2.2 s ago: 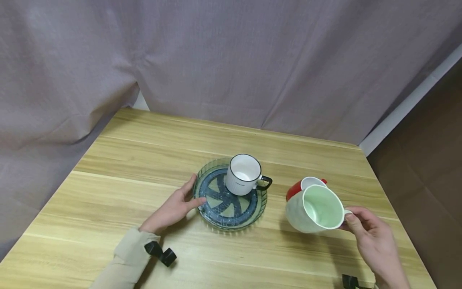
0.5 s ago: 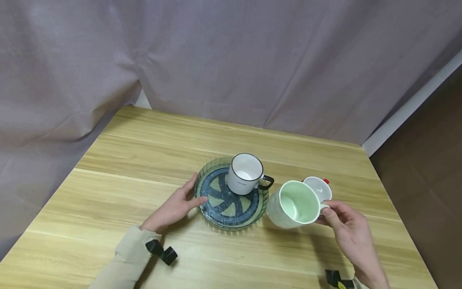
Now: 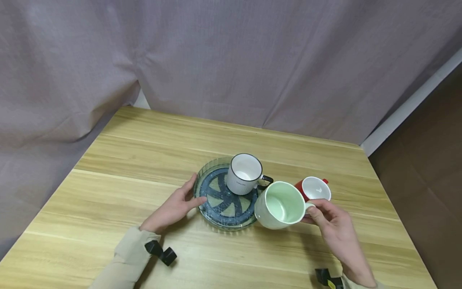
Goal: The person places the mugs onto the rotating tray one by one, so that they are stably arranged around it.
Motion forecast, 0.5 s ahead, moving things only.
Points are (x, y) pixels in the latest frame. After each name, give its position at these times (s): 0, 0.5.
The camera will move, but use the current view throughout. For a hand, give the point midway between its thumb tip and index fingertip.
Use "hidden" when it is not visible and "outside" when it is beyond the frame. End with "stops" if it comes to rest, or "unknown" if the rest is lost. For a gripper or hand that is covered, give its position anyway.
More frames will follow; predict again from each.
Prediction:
right hand: (312, 205) (303, 203)

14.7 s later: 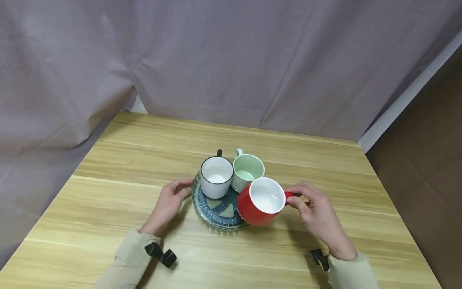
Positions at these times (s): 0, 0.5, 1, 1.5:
red mug with white interior: (261, 201) (250, 203) (241, 204) (236, 205)
right hand: (292, 197) (279, 196) (270, 197) (266, 198)

